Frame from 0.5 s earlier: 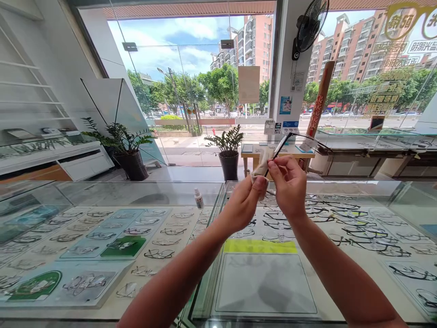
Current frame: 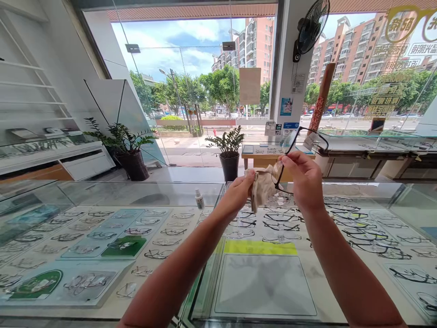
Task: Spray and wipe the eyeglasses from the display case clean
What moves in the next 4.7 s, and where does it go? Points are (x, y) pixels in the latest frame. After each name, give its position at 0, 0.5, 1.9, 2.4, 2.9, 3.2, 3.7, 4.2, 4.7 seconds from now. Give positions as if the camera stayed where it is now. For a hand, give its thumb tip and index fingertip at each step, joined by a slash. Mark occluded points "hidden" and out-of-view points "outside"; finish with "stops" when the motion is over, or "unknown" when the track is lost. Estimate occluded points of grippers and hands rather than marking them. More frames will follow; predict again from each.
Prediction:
black half-rim eyeglasses: (299, 153) (257, 173) (270, 173) (265, 179) (266, 172) (254, 157) stops
beige cleaning cloth: (264, 186) (253, 169) (269, 268) stops
left hand: (257, 168)/(259, 186) (253, 169)/(260, 183) (242, 181)/(230, 173) (257, 193)/(248, 157) (256, 186)/(242, 155) (246, 170)/(221, 147) (245, 167)/(222, 149) (242, 165)/(225, 149) (241, 164)/(227, 148)
right hand: (283, 157)/(283, 161) (257, 182)/(257, 188) (274, 173)/(276, 181) (269, 180)/(270, 188) (271, 178)/(271, 172) (272, 176)/(283, 150) (271, 168)/(281, 149) (274, 164)/(283, 147) (276, 163)/(282, 147)

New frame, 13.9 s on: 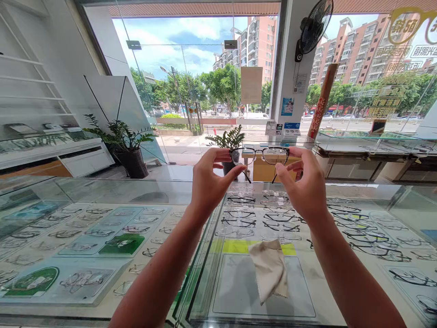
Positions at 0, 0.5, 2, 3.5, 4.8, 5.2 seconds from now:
black half-rim eyeglasses: (259, 155) (259, 155) (257, 154) (253, 155) (255, 162) (256, 165)
left hand: (247, 166)/(232, 153) (248, 167)/(233, 154) (243, 166)/(229, 147) (245, 166)/(221, 148) (248, 170)/(229, 150) (251, 174)/(234, 148)
right hand: (279, 164)/(287, 152) (279, 164)/(287, 152) (272, 170)/(284, 148) (271, 172)/(280, 148) (288, 161)/(284, 158) (280, 164)/(274, 161)

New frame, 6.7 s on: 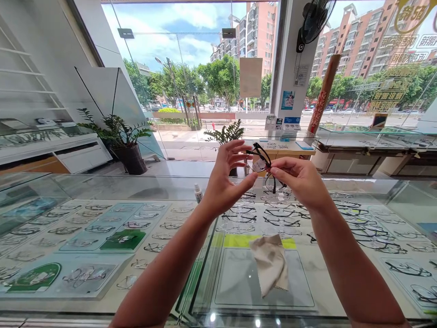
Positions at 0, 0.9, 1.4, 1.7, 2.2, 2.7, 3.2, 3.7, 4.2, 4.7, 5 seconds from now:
black half-rim eyeglasses: (266, 168) (326, 220) hidden hidden hidden hidden hidden hidden hidden hidden hidden
thin black eyeglasses with tag: hidden hidden hidden hidden hidden (317, 205) (308, 191) (264, 175) (260, 171) stops
left hand: (258, 177)/(246, 144) (248, 190)/(249, 178) (255, 206)/(255, 200) (256, 206)/(254, 201) (258, 206)/(256, 202) (255, 205)/(255, 203) (255, 199)/(252, 197) (262, 178)/(265, 179) (262, 173)/(256, 175) stops
right hand: (269, 170)/(268, 169) (327, 214)/(326, 211) (329, 222)/(331, 223) (327, 220)/(330, 222) (338, 206)/(339, 204) (324, 190)/(321, 193) (320, 175)/(320, 170) (282, 150)/(280, 166) (270, 167)/(273, 172) (261, 174)/(260, 176) (262, 174)/(262, 175)

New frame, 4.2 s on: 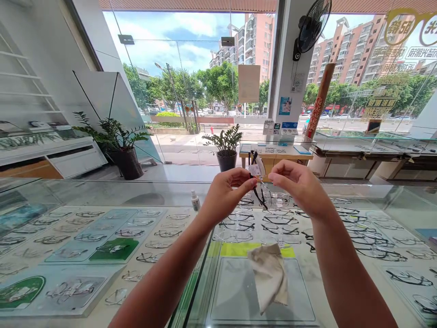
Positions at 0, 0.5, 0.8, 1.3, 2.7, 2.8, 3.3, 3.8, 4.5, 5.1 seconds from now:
thin black eyeglasses with tag: (259, 179) (256, 180) (256, 179) (259, 178) (286, 151) (286, 153) (291, 153) (288, 168) (275, 202) (256, 221)
small white spray bottle: (195, 201) (195, 201) (195, 201) (195, 201) (195, 201) (195, 201) (195, 201) (195, 200) (223, 212) (235, 221)
left hand: (261, 181)/(255, 183) (260, 182)/(255, 181) (260, 182)/(252, 183) (256, 180)/(252, 181) (259, 183)/(255, 182) (260, 183)/(256, 183) (199, 170)/(193, 163) (206, 200)/(196, 194) (217, 192)/(229, 215) (237, 205)/(237, 227)
right hand: (269, 176)/(272, 181) (260, 183)/(259, 184) (261, 183)/(261, 184) (264, 181)/(267, 183) (289, 156)/(286, 159) (289, 155)/(287, 159) (293, 156)/(292, 160) (285, 169)/(287, 170) (270, 206)/(269, 206) (253, 223)/(251, 223)

